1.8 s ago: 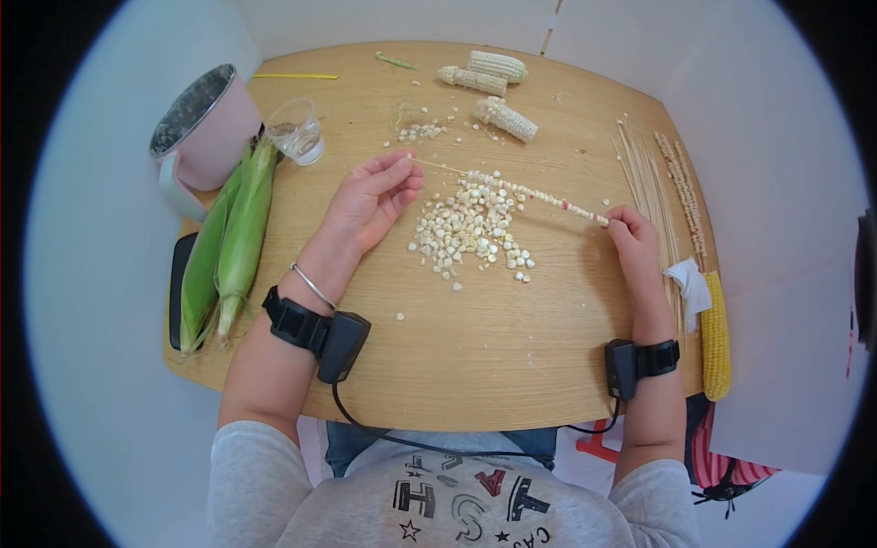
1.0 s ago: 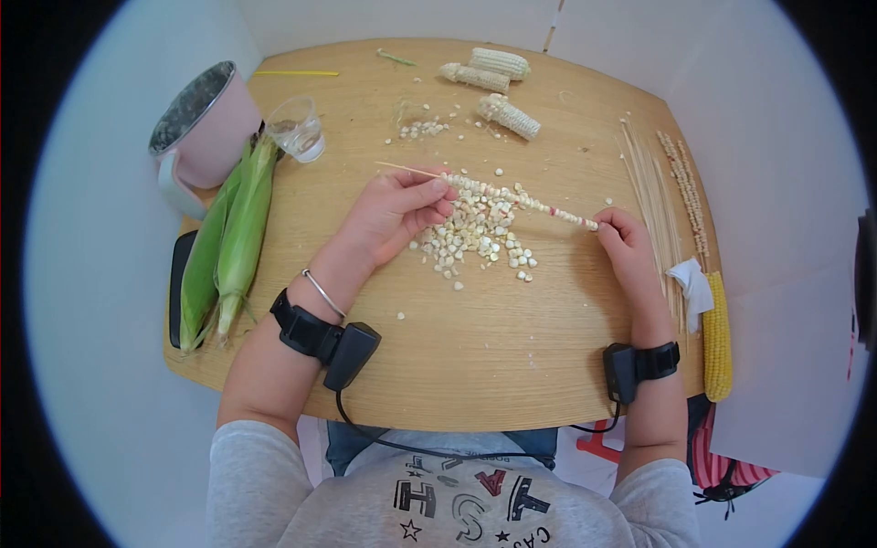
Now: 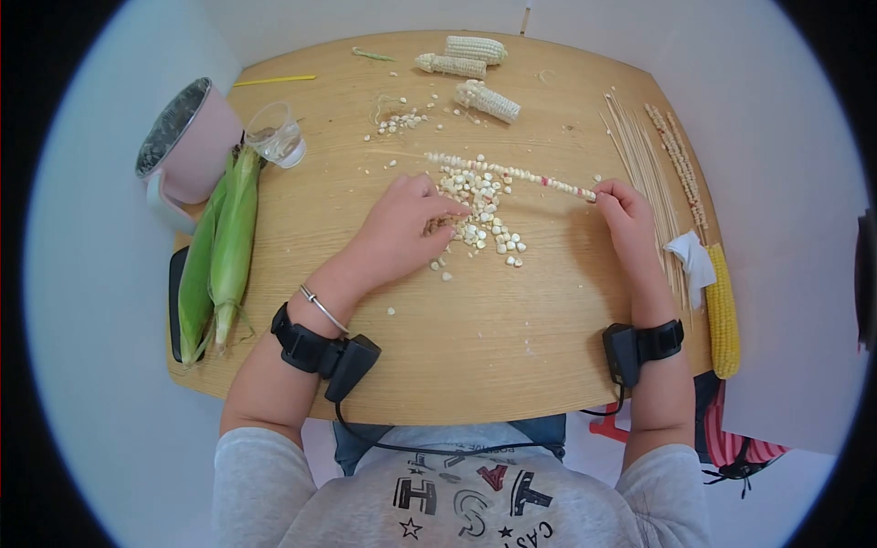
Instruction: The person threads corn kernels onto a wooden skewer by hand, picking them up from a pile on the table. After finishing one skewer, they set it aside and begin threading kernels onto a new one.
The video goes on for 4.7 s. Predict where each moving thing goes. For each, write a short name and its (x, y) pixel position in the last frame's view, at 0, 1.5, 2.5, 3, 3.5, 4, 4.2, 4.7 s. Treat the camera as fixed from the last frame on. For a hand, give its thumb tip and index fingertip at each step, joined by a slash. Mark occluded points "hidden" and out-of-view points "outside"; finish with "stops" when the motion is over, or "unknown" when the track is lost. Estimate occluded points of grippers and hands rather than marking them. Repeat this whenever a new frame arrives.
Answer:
left hand: (448, 232)/(460, 215) (379, 162)/(383, 153) stops

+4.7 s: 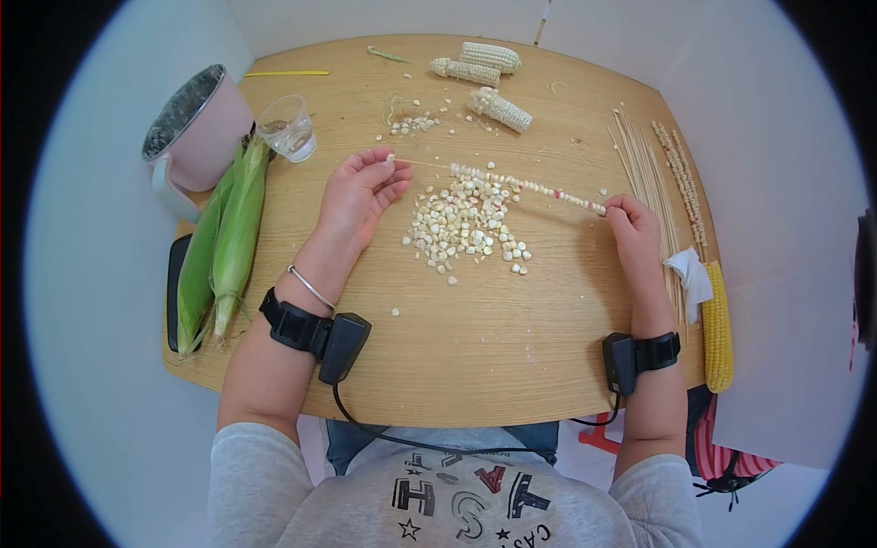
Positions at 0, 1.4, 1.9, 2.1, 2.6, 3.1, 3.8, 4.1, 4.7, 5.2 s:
wooden skewer threaded with corn kernels: (506, 179) (505, 179) (512, 177) (512, 176) (491, 187) (521, 150) (508, 159) (508, 161) (507, 164) hidden
white corn kernel: (391, 158) (394, 155) (403, 153) (403, 153) (432, 175) hidden hidden hidden hidden hidden
left hand: (387, 163)/(389, 153) (391, 159)/(393, 151) (397, 160)/(399, 148) (398, 161)/(400, 149) (424, 180)/(426, 169) (421, 173)/(421, 162) (441, 221)/(448, 211) (444, 225)/(447, 214) (431, 203)/(433, 193) (429, 231)/(437, 222)

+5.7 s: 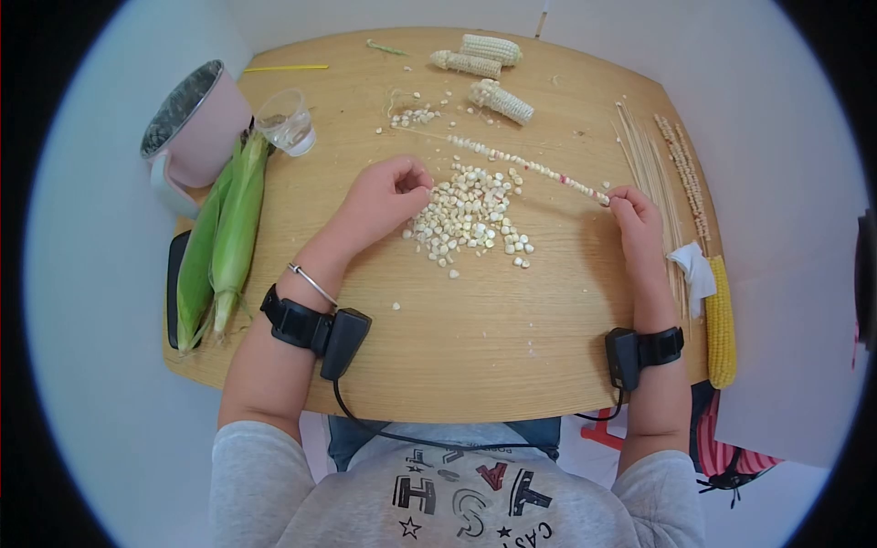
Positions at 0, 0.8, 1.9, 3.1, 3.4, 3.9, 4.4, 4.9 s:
wooden skewer threaded with corn kernels: hidden (508, 159) (500, 168) stops
white corn kernel: hidden (403, 156) (386, 144) stops
left hand: (423, 196)/(425, 194) (397, 160)/(398, 151) (382, 146)/(392, 138) (383, 145)/(389, 138) (378, 144)/(385, 135) stops

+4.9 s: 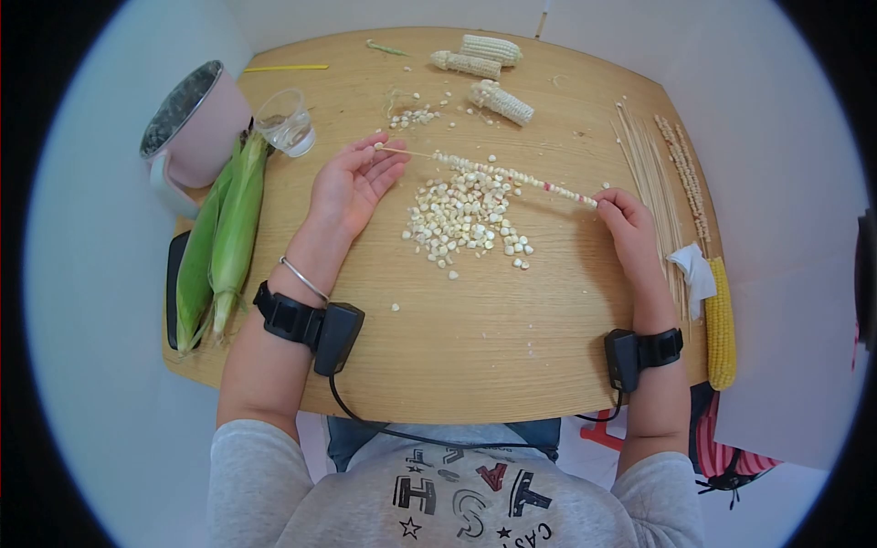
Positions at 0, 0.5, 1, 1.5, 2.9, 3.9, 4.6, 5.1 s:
wooden skewer threaded with corn kernels: (493, 170) (494, 170) (494, 170) (494, 169) (485, 172) (493, 134) (508, 146) (505, 151)
white corn kernel: (379, 146) (379, 146) (380, 146) (383, 146) (424, 156) hidden hidden hidden

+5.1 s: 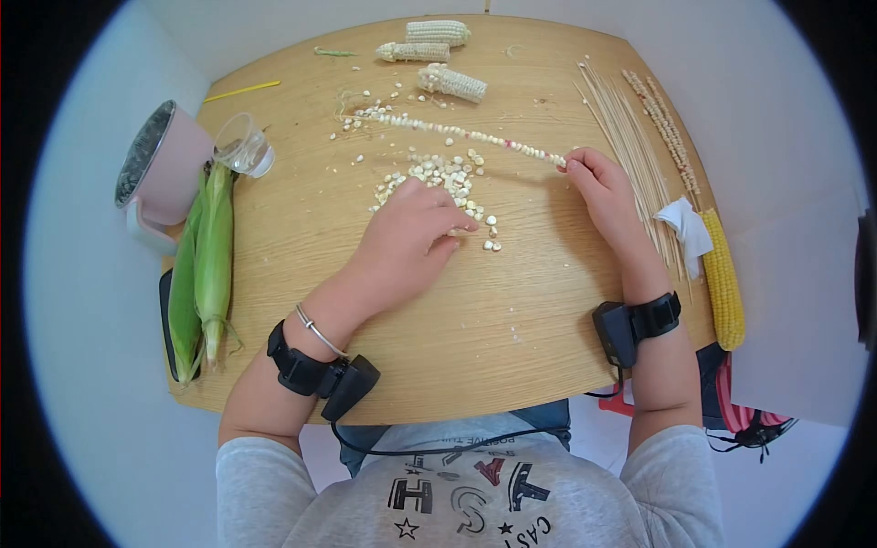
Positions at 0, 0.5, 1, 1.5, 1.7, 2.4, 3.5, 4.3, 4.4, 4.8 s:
wooden skewer threaded with corn kernels: (458, 132) (457, 133) (459, 135) (460, 137) (460, 138) (460, 142) (456, 152) stops
left hand: (455, 245)/(470, 232) (439, 232)/(450, 218) (433, 217)/(432, 215) (427, 233)/(437, 222) (432, 239)/(438, 234) (444, 241)/(442, 236) (337, 158)/(339, 149) (327, 159)/(328, 155) stops

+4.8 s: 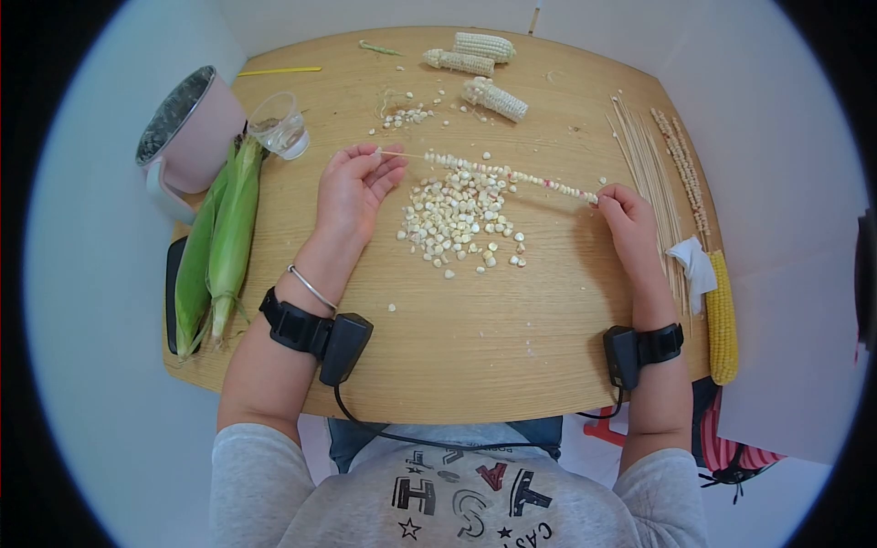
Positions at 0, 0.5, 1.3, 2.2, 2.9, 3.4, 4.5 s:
white corn kernel: (378, 151) (381, 149) (383, 151) (380, 143) (381, 145) (382, 145) (410, 155)
left hand: (374, 156)/(371, 149) (376, 156)/(379, 142) (380, 154)/(384, 144) (372, 145)/(381, 149) (377, 147)/(379, 152) (378, 150)/(380, 155) (405, 161)/(409, 164)

